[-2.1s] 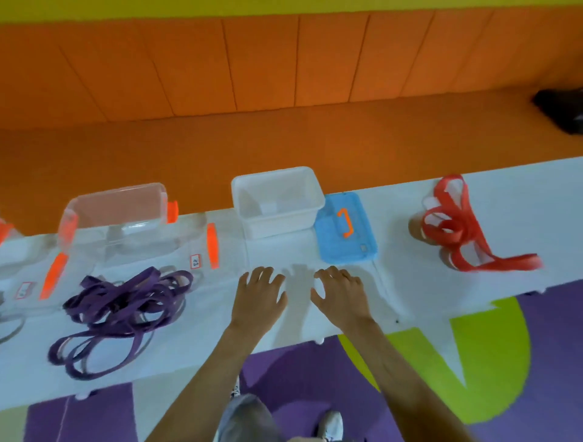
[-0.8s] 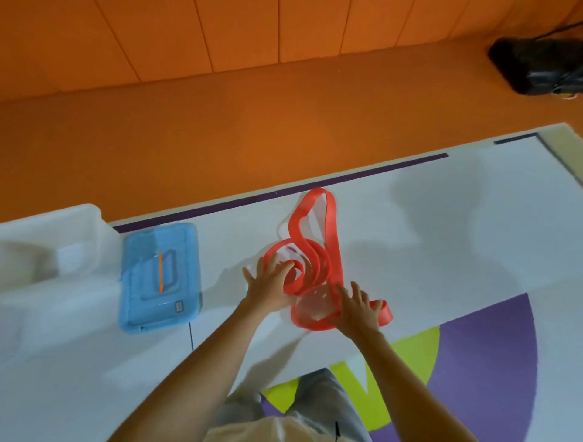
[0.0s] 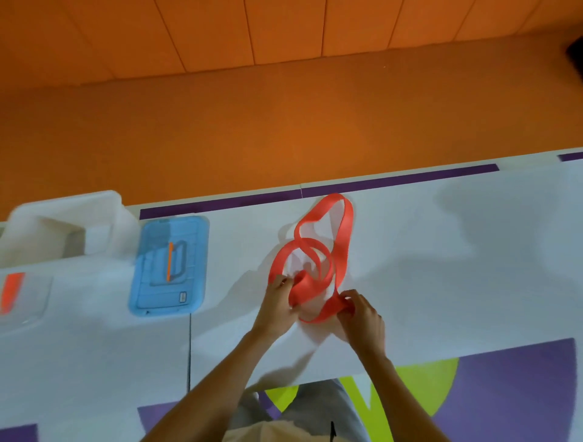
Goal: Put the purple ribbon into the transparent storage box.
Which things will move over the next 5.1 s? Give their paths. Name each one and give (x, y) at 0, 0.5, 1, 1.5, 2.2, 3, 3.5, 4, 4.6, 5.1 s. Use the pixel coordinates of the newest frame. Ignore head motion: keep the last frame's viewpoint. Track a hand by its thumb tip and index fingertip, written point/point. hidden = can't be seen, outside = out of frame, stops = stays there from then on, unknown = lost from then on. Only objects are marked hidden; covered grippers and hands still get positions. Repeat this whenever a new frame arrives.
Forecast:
red ribbon: (314, 269) (255, 253) (79, 266) outside (49, 326) outside (3, 350) outside outside outside
left hand: (298, 304)/(297, 279) (219, 272)/(217, 245) outside outside outside outside outside outside outside outside
right hand: (342, 312)/(340, 299) (256, 282)/(249, 260) (88, 295)/(28, 262) outside (31, 348)/(25, 349) outside outside/(7, 346) outside outside outside

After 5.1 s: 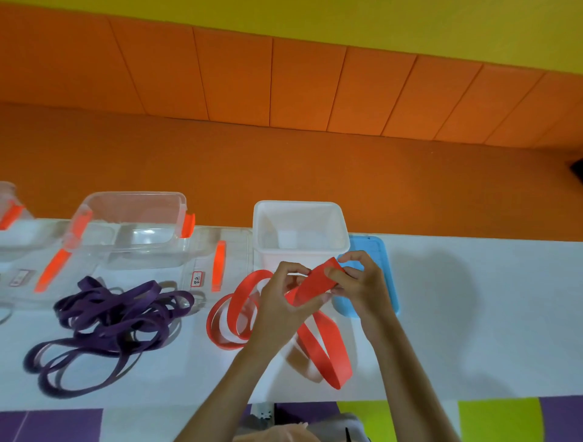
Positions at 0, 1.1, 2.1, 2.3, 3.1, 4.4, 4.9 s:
red ribbon: (302, 301) (315, 269) (329, 278) (322, 285) (351, 296) (368, 274) (370, 270)
left hand: (330, 291)/(308, 270) (329, 259)/(320, 245) (349, 253)/(346, 223) (339, 260)/(344, 234) (371, 256)/(364, 243) (385, 268)/(378, 233) (388, 274)/(375, 234)
right hand: (327, 271)/(335, 262) (335, 249)/(343, 245) (352, 235)/(339, 235) (352, 247)/(344, 237) (377, 272)/(378, 245) (402, 272)/(396, 248) (401, 274)/(390, 246)

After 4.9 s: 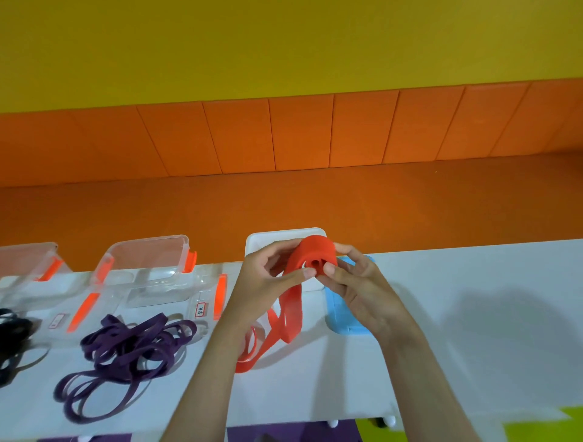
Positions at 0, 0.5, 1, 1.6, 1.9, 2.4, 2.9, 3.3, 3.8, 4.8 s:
red ribbon: (302, 269) (302, 259) (305, 252) (308, 241) (312, 249) (315, 240) (309, 229) (299, 230) (302, 239) (303, 248)
left hand: (314, 269)/(304, 240) (314, 257)/(309, 234) (312, 263)/(310, 231) (310, 247)/(300, 215) (317, 253)/(313, 221) (321, 247)/(319, 212) (305, 226)/(301, 198) (298, 230)/(289, 198) (297, 242)/(293, 221) (298, 261)/(292, 228)
right hand: (323, 268)/(322, 249) (317, 265)/(317, 244) (326, 256)/(326, 230) (330, 241)/(321, 225) (324, 255)/(327, 227) (332, 243)/(334, 216) (322, 230)/(320, 211) (313, 238)/(309, 223) (323, 245)/(317, 233) (314, 254)/(318, 237)

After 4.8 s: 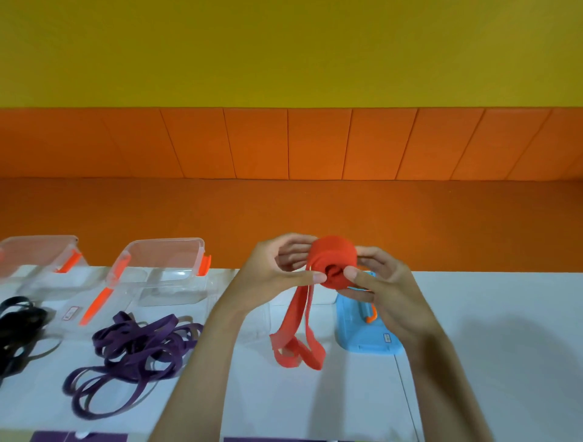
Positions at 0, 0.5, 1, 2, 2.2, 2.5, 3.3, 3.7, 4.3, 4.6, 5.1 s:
red ribbon: (329, 264) (330, 268) (332, 265) (339, 256) (332, 255) (331, 257) (320, 270) (324, 276) (339, 268) (336, 273) (335, 261)
left hand: (324, 277)/(318, 243) (322, 282)/(319, 254) (331, 272)/(324, 235) (335, 259)/(326, 233) (331, 265)/(323, 234) (330, 264)/(323, 231) (318, 278)/(314, 250) (322, 285)/(319, 261) (333, 273)/(327, 245) (334, 276)/(334, 245) (330, 260)/(328, 240)
right hand: (340, 271)/(344, 254) (338, 273)/(343, 254) (337, 271)/(343, 251) (343, 249)/(345, 242) (341, 258)/(340, 244) (342, 264)/(342, 244) (326, 281)/(328, 250) (329, 286)/(334, 254) (350, 265)/(344, 258) (347, 275)/(347, 249) (340, 266)/(343, 245)

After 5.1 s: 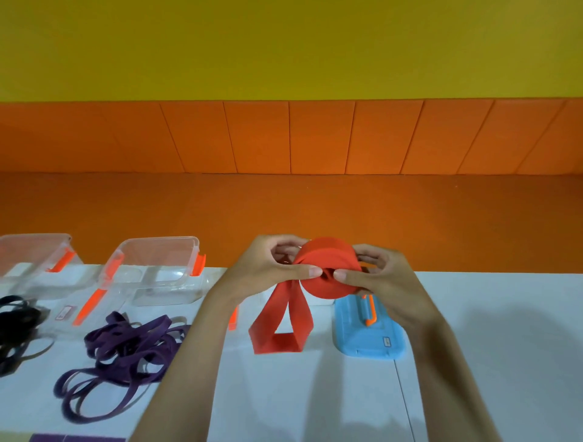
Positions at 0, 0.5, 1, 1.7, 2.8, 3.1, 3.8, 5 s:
red ribbon: (326, 269) (332, 266) (326, 264) (330, 268) (318, 297) (317, 302) (316, 295) (297, 282)
left hand: (321, 268)/(319, 246) (324, 268)/(320, 241) (314, 269)/(308, 248) (282, 351)/(288, 323) (282, 345)/(272, 288) (307, 309)/(302, 279) (302, 300)/(299, 276) (297, 290)/(294, 262)
right hand: (331, 275)/(336, 251) (335, 256)/(336, 235) (329, 245)/(330, 228) (337, 238)/(341, 228) (311, 280)/(315, 262) (301, 289)/(308, 268) (320, 299)/(324, 265) (304, 292)/(307, 262)

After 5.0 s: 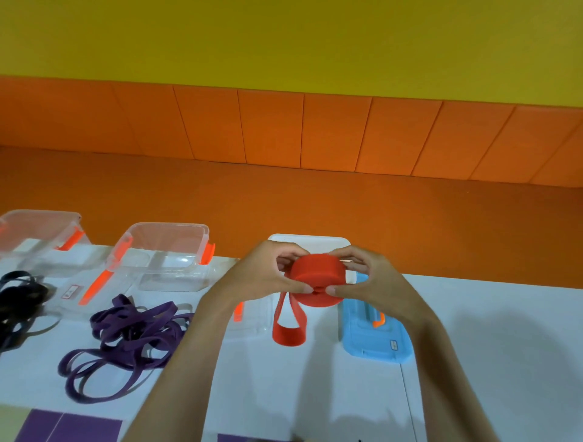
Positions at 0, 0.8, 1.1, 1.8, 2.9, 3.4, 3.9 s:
red ribbon: (316, 280) (273, 260) (256, 275) (287, 281) (364, 286) (325, 259) (317, 255)
left hand: (315, 288)/(313, 258) (263, 262)/(263, 238) (248, 282)/(249, 255) (284, 285)/(285, 259) (345, 278)/(331, 274) (305, 254)/(293, 251) (303, 252)/(293, 251)
right hand: (324, 290)/(327, 259) (279, 265)/(291, 247) (253, 274)/(268, 258) (291, 287)/(299, 263) (376, 283)/(379, 265) (332, 266)/(342, 255) (324, 256)/(333, 256)

